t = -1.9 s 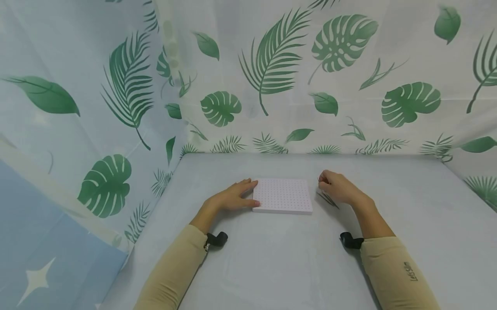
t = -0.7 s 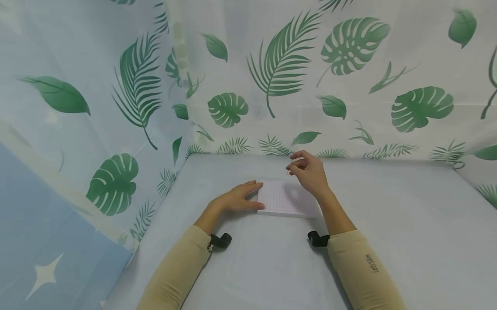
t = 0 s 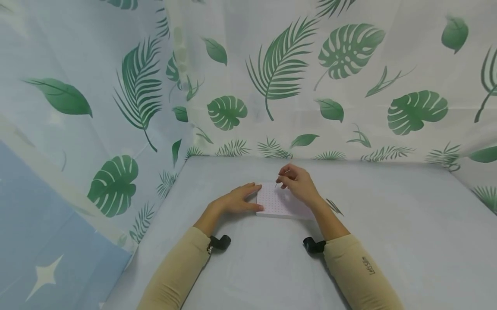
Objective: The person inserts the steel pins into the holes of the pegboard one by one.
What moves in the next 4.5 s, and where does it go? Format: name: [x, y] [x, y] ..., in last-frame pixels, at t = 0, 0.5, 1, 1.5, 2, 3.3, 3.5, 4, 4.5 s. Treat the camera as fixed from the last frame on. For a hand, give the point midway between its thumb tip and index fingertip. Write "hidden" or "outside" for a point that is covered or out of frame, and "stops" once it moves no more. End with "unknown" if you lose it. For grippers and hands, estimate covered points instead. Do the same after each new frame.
right hand: [287, 176] [284, 184] [281, 186] [280, 187] [280, 191] [317, 176] [323, 175] [331, 183] [340, 202]

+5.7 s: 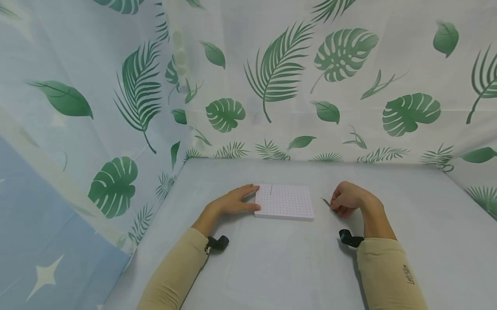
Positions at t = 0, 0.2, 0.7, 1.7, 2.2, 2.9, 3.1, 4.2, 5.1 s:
thin steel pin: hidden hidden hidden [330, 203] [325, 185] [318, 176] [313, 176] [293, 182] [276, 188]
right hand: [340, 207] [339, 207] [340, 206] [339, 203] [333, 186] [321, 177] [317, 176] [299, 174] [285, 183]

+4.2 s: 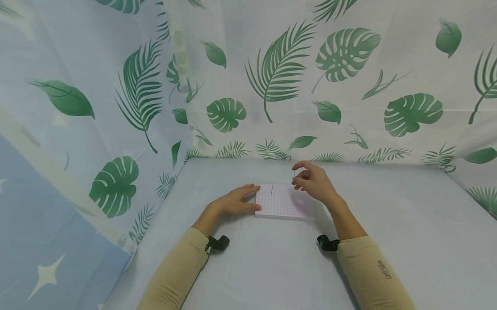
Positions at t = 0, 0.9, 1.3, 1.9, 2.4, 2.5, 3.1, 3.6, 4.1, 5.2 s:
thin steel pin: [294, 182] [277, 188] stops
right hand: [300, 174] [286, 183] [284, 185] [285, 184] [285, 185] [285, 185] [282, 188] [282, 188] [282, 189] [302, 179]

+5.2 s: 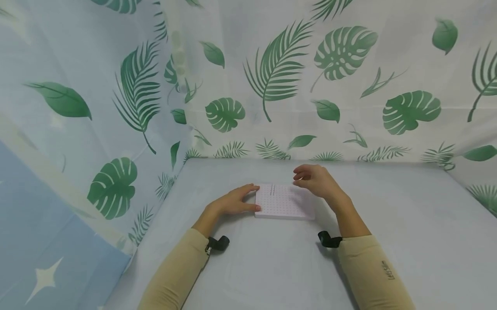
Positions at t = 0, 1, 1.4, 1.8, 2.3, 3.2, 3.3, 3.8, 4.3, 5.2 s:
right hand: [301, 178] [322, 181] [333, 190] [339, 199] [342, 203] [341, 205] [341, 205] [342, 202] [341, 202] [340, 195]

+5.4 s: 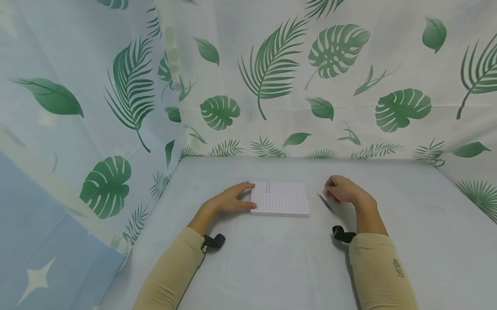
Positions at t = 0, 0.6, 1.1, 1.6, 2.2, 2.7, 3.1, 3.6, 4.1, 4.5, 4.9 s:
thin steel pin: [325, 190] [320, 178] [313, 175] [299, 177] [286, 179] [281, 181] [275, 185] [273, 188] stops
right hand: [334, 190] [326, 177] [321, 170] [307, 172] [294, 173] [290, 174] [284, 178] [282, 183] stops

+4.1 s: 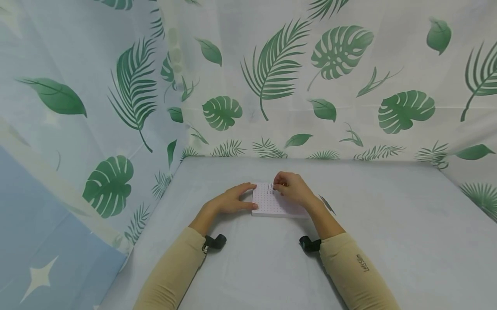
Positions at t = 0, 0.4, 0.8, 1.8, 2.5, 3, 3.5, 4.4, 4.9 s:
right hand: [282, 186] [281, 187] [282, 187] [281, 187] [285, 183] [300, 176] [310, 173] [326, 182] [332, 188]

